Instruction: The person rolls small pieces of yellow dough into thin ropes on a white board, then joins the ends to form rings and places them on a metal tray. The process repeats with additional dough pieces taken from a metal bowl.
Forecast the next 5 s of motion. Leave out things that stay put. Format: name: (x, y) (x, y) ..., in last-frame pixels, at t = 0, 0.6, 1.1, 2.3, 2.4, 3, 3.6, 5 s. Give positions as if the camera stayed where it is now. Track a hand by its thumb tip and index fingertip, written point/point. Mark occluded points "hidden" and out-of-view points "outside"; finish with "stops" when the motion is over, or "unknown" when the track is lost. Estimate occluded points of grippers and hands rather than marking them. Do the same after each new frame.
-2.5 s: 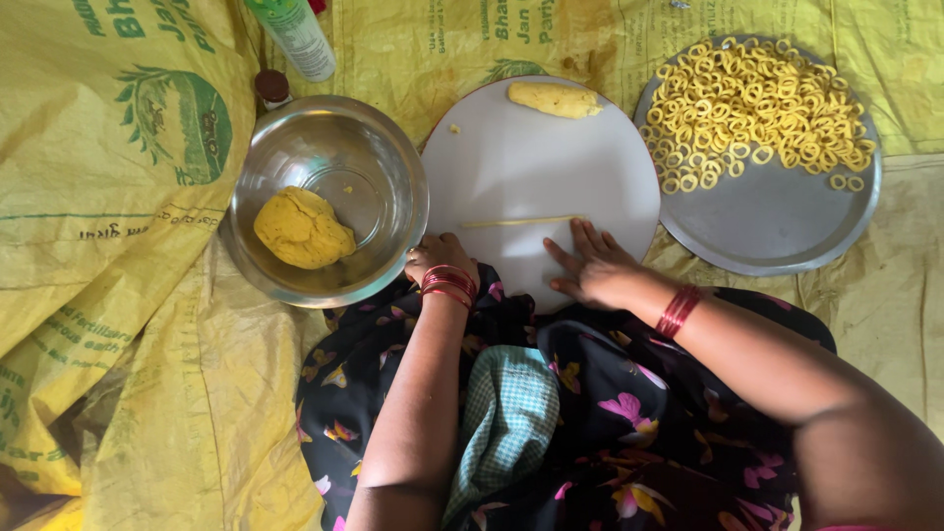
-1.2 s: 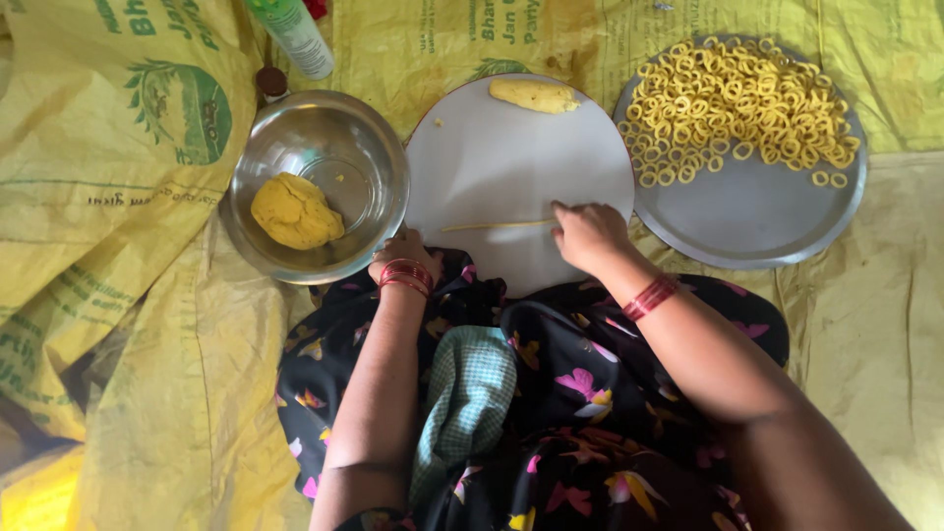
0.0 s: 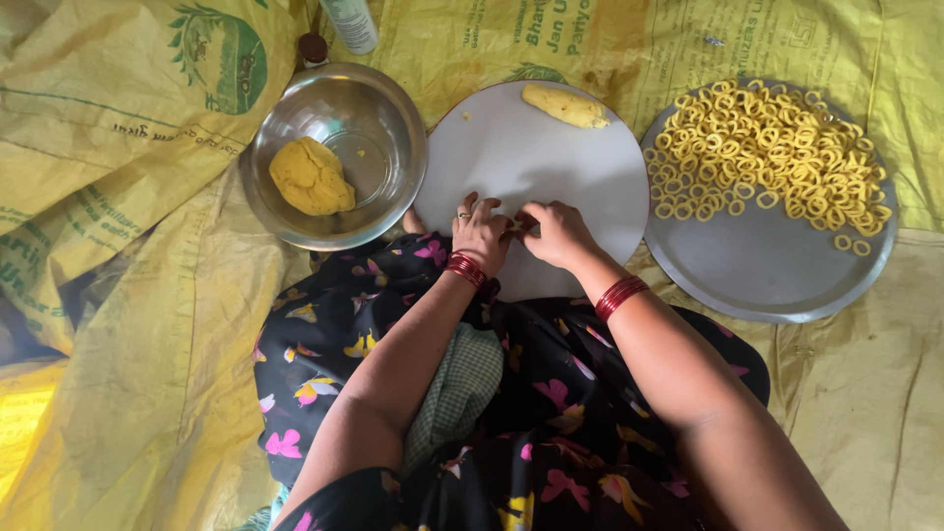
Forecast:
thin yellow dough rope: (499, 223) (477, 222) stops
small yellow dough ring: hidden (531, 222) (533, 221) (508, 224) stops
left hand: (509, 238)/(507, 225) (513, 241)/(516, 220) (529, 244)/(528, 232) (494, 222)/(499, 220) (493, 222)/(502, 220) (496, 219)/(504, 223) (499, 227)/(504, 226) (498, 227)/(511, 230)
right hand: (521, 231)/(523, 218) (543, 197)/(539, 197) (546, 203)/(541, 203) (530, 226)/(519, 183) (523, 226)/(517, 190) (525, 225)/(520, 187) (528, 218)/(524, 183) (527, 221)/(519, 193)

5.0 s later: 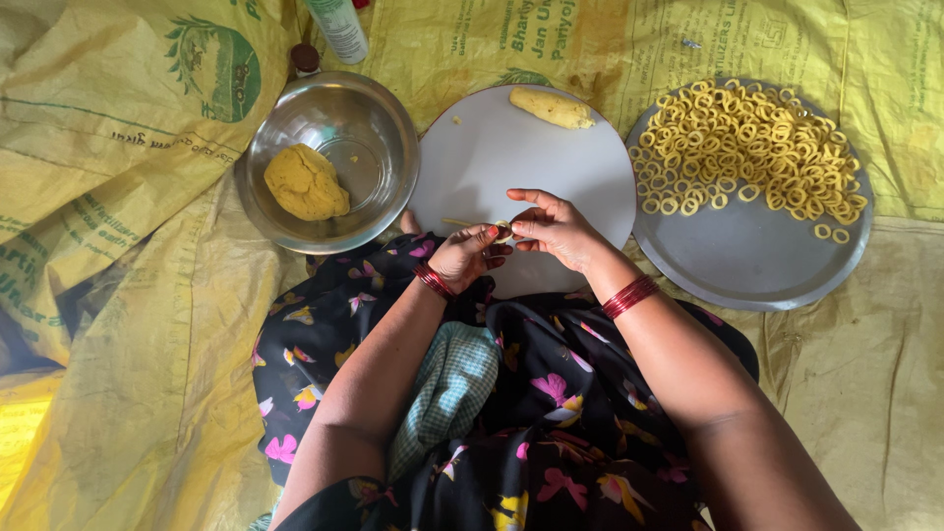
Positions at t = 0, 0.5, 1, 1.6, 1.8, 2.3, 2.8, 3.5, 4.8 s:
thin yellow dough rope: (472, 224) (472, 224) (472, 224) (472, 224) (472, 224) (472, 224) (472, 224) (487, 229) (511, 229)
small yellow dough ring: (503, 232) (506, 224) (510, 237) (503, 238) (506, 232) (695, 195) (662, 207) stops
left hand: (490, 229)/(503, 232) (487, 232)/(503, 226) (494, 240)/(508, 237) (485, 226)/(501, 236) (480, 219)/(500, 231) (450, 210)/(454, 212) (448, 211)/(451, 214) (456, 234)/(462, 215) (502, 242)/(511, 245)
right hand: (519, 223)/(510, 195) (520, 218)/(511, 192) (522, 228)/(506, 223) (518, 232)/(503, 219) (522, 228)/(508, 211) (693, 186)/(700, 177) (657, 208)/(679, 195) (520, 236)/(518, 223) (537, 208)/(536, 201)

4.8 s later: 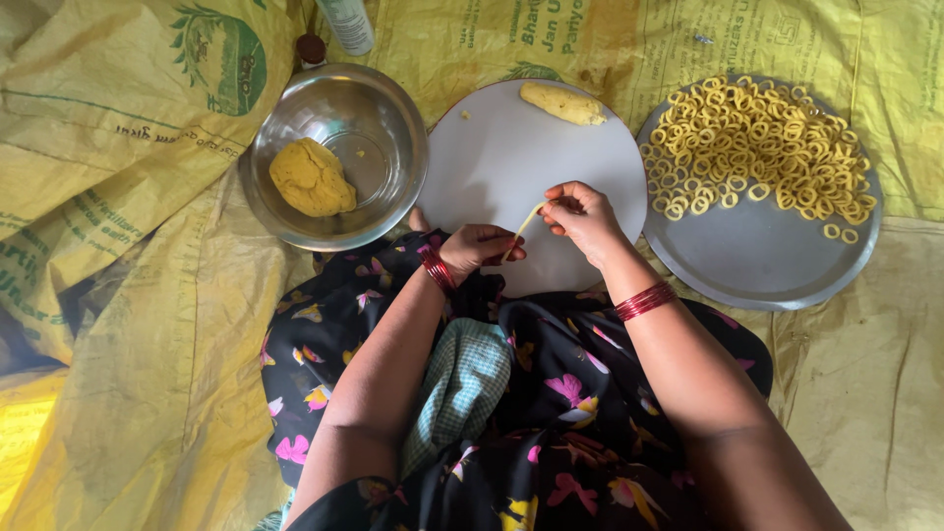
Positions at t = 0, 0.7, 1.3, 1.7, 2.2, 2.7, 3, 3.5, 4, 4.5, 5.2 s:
thin yellow dough rope: (522, 227) (510, 212) (508, 224) (515, 228) (510, 229) (511, 233) (503, 233) (501, 229) (513, 230) (502, 232) (497, 224)
left hand: (511, 239)/(519, 242) (495, 221)/(505, 212) (502, 226)/(513, 225) (506, 233)/(514, 235) (502, 230)/(512, 233) (501, 227)/(519, 230) (494, 217)/(509, 227) (488, 215)/(507, 219) (508, 243)/(521, 234) (498, 231)/(511, 227) (491, 215)/(507, 219)
right hand: (547, 205)/(546, 198) (529, 219)/(526, 211) (515, 228)/(514, 221) (518, 234)/(511, 219) (516, 234)/(510, 224) (548, 199)/(540, 200) (545, 202)/(540, 206) (542, 207)/(535, 208) (526, 224)/(515, 219) (524, 239)/(502, 223) (534, 215)/(522, 203)

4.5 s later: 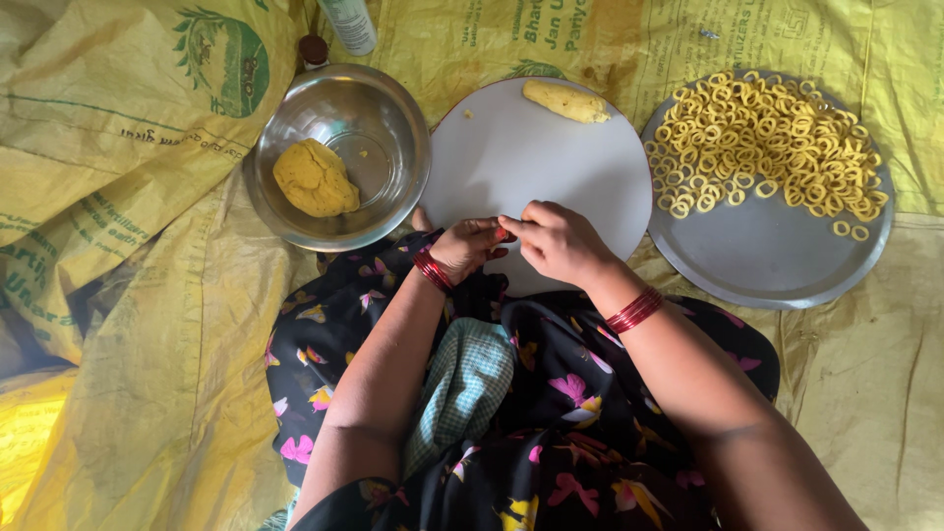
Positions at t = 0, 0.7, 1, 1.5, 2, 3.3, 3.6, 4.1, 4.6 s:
thin yellow dough rope: (503, 232) (498, 223) (496, 203) (509, 206) (519, 213) (506, 213) stops
left hand: (500, 230)/(513, 226) (492, 214)/(509, 218) (471, 197)/(504, 199) (486, 206)/(511, 207) (502, 228)/(515, 213) (503, 219)/(511, 218) (492, 209)/(504, 209) (482, 205)/(499, 201) (488, 206)/(496, 207)
right hand: (525, 238)/(502, 222) (536, 214)/(524, 201) (519, 228)/(516, 228) (513, 222)/(513, 235) (537, 207)/(524, 229) (518, 216)/(512, 235) (516, 223)/(513, 237) (511, 227)/(514, 232) (503, 222)/(507, 214)

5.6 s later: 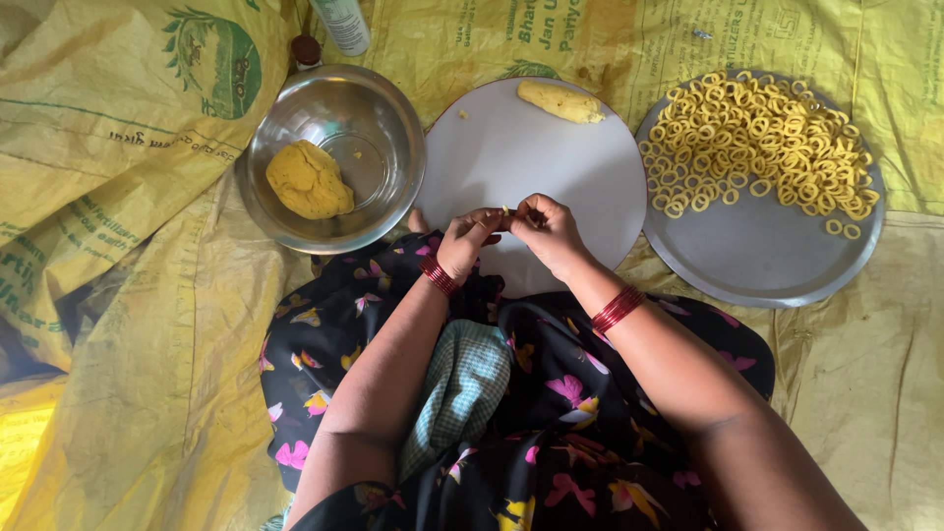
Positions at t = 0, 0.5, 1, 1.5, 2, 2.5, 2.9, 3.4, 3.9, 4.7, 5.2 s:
left hand: (494, 216)/(507, 213) (489, 216)/(503, 215) (513, 240)/(512, 225) (504, 225)/(514, 222) (497, 225)/(511, 224) (486, 213)/(488, 200) (479, 208)/(488, 200) (486, 210)/(497, 207) (494, 219)/(503, 216) stops
right hand: (511, 221)/(518, 220) (515, 218)/(514, 221) (515, 215)/(517, 222) (522, 220)/(510, 216) (520, 221)/(516, 219) (530, 207)/(526, 209) (530, 204)/(528, 206) (523, 210)/(519, 207) (514, 217)/(511, 212) (524, 213)/(512, 198) (517, 219)/(518, 218)

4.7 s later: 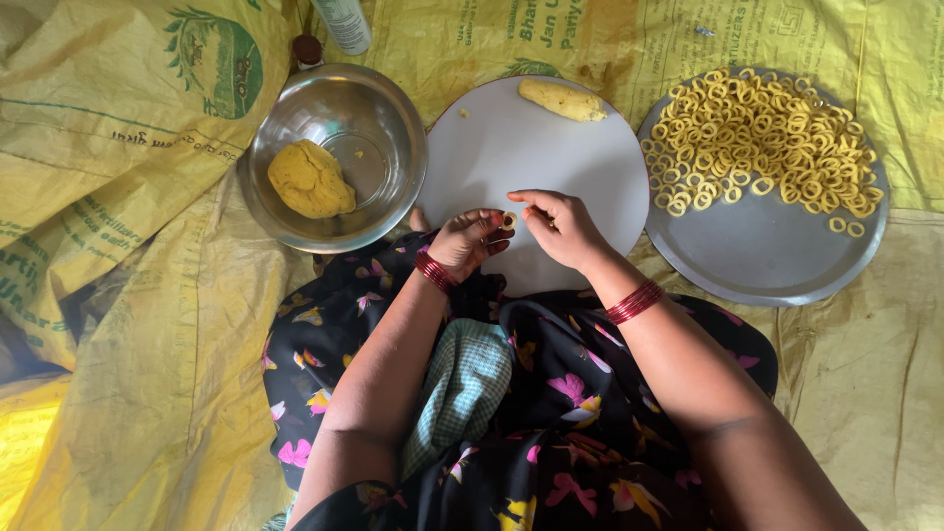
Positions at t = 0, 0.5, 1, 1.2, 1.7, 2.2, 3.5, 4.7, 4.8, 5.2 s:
left hand: (493, 219)/(501, 216) (496, 218)/(506, 211) (501, 220)/(509, 218) (497, 215)/(510, 216) (504, 223)/(511, 226) (489, 213)/(501, 213) (508, 212)/(519, 215) (503, 212)/(514, 211) (505, 215)/(516, 209) (514, 219)/(518, 215)
right hand: (525, 212)/(513, 197) (518, 218)/(520, 217) (519, 219)/(521, 220) (519, 222)/(520, 222) (525, 200)/(521, 217) (517, 216)/(516, 221) (529, 218)/(532, 214) (529, 221)/(531, 212) (526, 220)/(532, 215) (527, 223)/(529, 222)

